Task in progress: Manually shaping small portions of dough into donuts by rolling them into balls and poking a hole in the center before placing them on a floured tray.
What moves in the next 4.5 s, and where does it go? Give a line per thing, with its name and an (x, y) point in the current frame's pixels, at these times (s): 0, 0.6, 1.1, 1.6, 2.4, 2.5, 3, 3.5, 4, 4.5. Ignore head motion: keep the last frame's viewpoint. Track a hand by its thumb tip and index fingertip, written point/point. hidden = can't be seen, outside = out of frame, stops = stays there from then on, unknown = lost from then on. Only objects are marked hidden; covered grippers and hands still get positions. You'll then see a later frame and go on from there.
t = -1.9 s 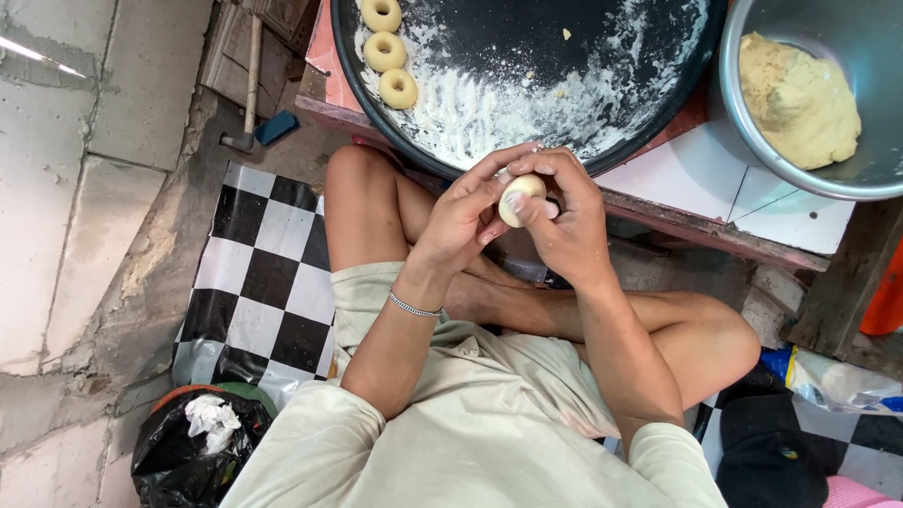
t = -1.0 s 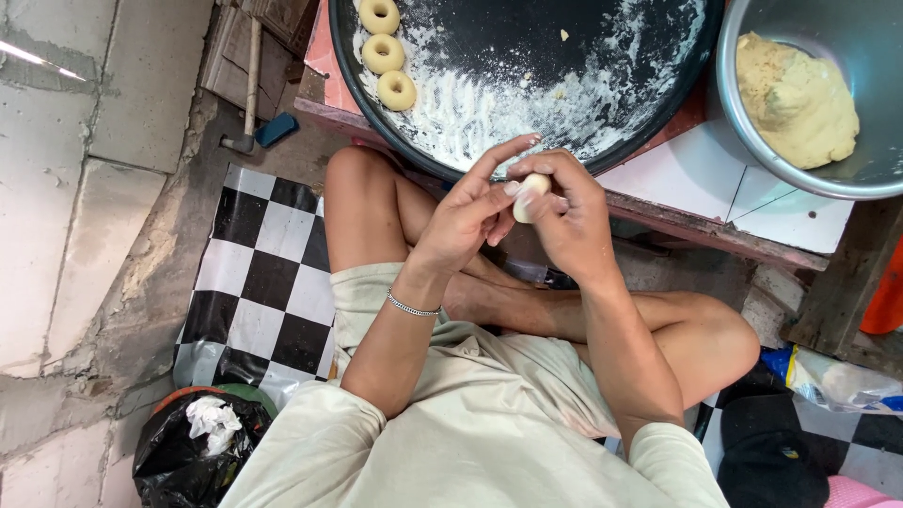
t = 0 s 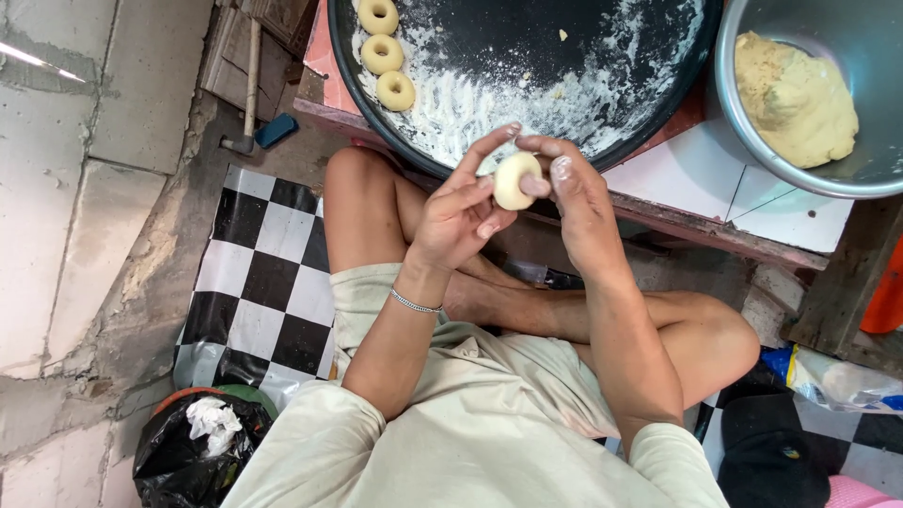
left hand: (490, 182)/(508, 123) (501, 182)/(502, 127) (493, 160)/(515, 133) (508, 171)/(526, 147) (477, 171)/(499, 125) (479, 176)/(503, 129) (484, 164)/(505, 130) (486, 167)/(503, 129) (490, 164)/(516, 136) (490, 161)/(517, 136)
right hand: (561, 158)/(524, 137) (541, 167)/(535, 140) (483, 219)/(508, 148) (543, 173)/(524, 165) (524, 188)/(517, 153) (522, 185)/(517, 151) (535, 169)/(532, 148) (532, 172)/(526, 152) (524, 180)/(515, 163) (522, 180)/(517, 159)

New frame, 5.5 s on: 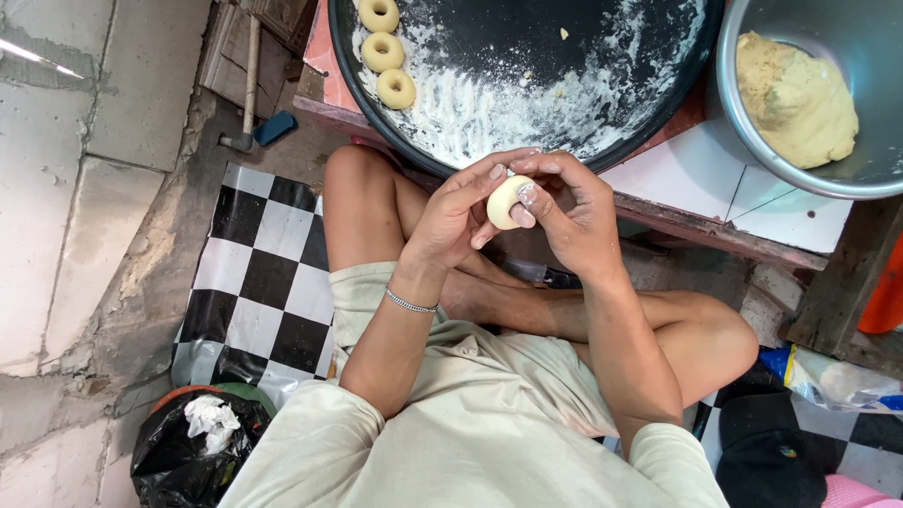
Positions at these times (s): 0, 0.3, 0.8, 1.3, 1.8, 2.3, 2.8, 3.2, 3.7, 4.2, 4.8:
left hand: (496, 169)/(527, 149) (496, 168)/(525, 142) (485, 167)/(510, 128) (488, 166)/(515, 134) (494, 170)/(523, 138) (491, 166)/(517, 130) (487, 164)/(513, 123) (499, 181)/(520, 135) (484, 169)/(499, 122) (493, 174)/(512, 127) (489, 165)/(515, 131)

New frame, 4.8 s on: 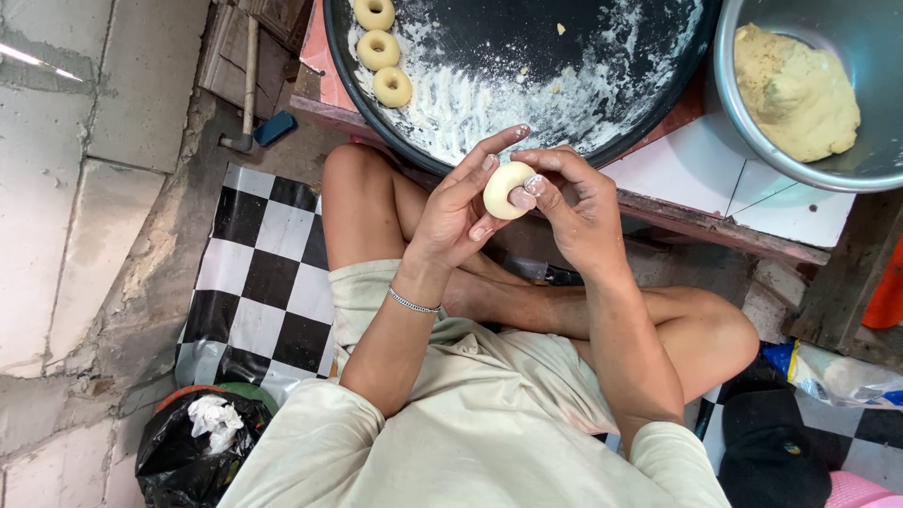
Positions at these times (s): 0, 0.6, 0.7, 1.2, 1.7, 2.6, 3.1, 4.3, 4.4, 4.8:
left hand: (487, 162)/(512, 128) (488, 171)/(498, 118) (485, 175)/(496, 118) (481, 161)/(482, 105) (492, 177)/(502, 120) (495, 163)/(512, 120) (492, 169)/(513, 120) (492, 165)/(513, 123) (487, 165)/(501, 118) (489, 173)/(513, 129)

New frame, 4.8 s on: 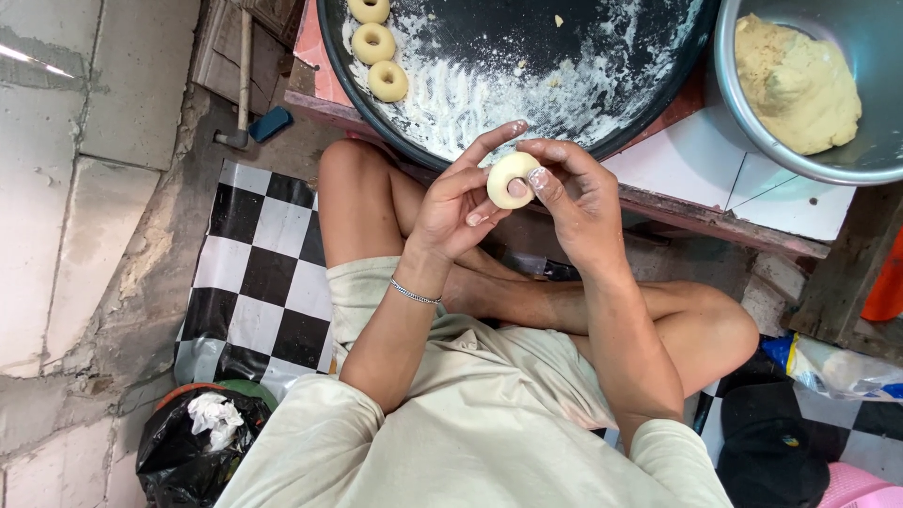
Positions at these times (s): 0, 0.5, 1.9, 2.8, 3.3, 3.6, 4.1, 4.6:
small dough ring: (512, 179) (500, 174) (511, 178) (506, 178) (514, 186) (527, 199) (510, 177) (507, 183)
left hand: (490, 168)/(514, 123) (472, 149)/(502, 116) (486, 150)/(516, 122) (485, 149)/(500, 144) (496, 154)/(512, 145) (509, 165)/(523, 150) (483, 155)/(509, 133) (487, 156)/(515, 132)
right hand: (533, 167)/(524, 142) (504, 201)/(517, 143) (533, 169)/(518, 145) (515, 188)/(520, 149) (546, 160)/(526, 153) (553, 164)/(533, 163) (523, 182)/(521, 144) (520, 185)/(520, 148)

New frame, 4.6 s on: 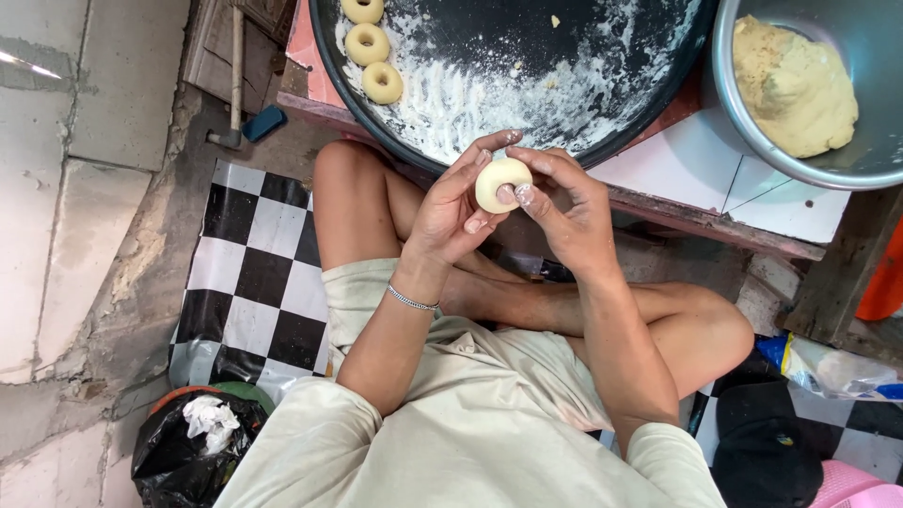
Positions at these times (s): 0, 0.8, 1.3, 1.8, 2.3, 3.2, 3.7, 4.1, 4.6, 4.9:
small dough ring: (502, 185) (505, 189) (502, 197) (501, 184) (510, 185) (508, 187) (502, 187) (517, 187) (528, 188) (525, 192)
left hand: (483, 157)/(511, 132) (481, 160)/(512, 129) (492, 160)/(523, 145) (484, 162)/(507, 122) (487, 160)/(515, 132) (487, 160)/(514, 123) (482, 164)/(511, 127) (498, 160)/(515, 136) (507, 167)/(521, 144) (507, 168)/(523, 144)
right hand: (516, 187)/(516, 149) (520, 186)/(514, 150) (517, 185)/(509, 159) (520, 183)/(514, 155) (526, 175)/(521, 150) (530, 176)/(517, 153) (526, 176)/(516, 154) (502, 189)/(517, 157) (494, 193)/(521, 159) (524, 172)/(522, 166)

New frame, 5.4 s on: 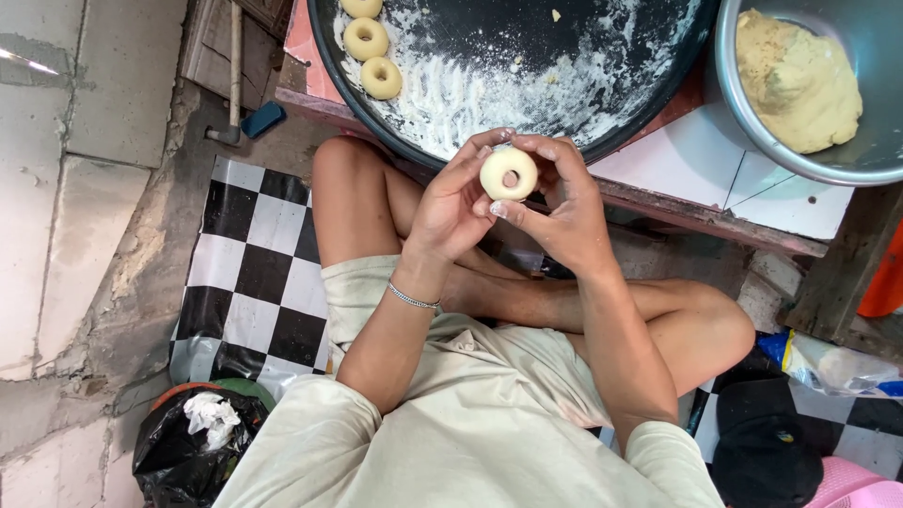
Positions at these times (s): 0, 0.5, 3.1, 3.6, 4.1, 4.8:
small dough ring: (508, 175) (522, 178) hidden outside outside outside
left hand: (486, 152)/(507, 130) (501, 166)/(515, 125) (499, 114)/(495, 87) (500, 117)/(495, 88) (502, 120)/(493, 90) (653, 146)/(651, 105)
right hand: (484, 205)/(513, 137) (536, 182)/(538, 143) unknown

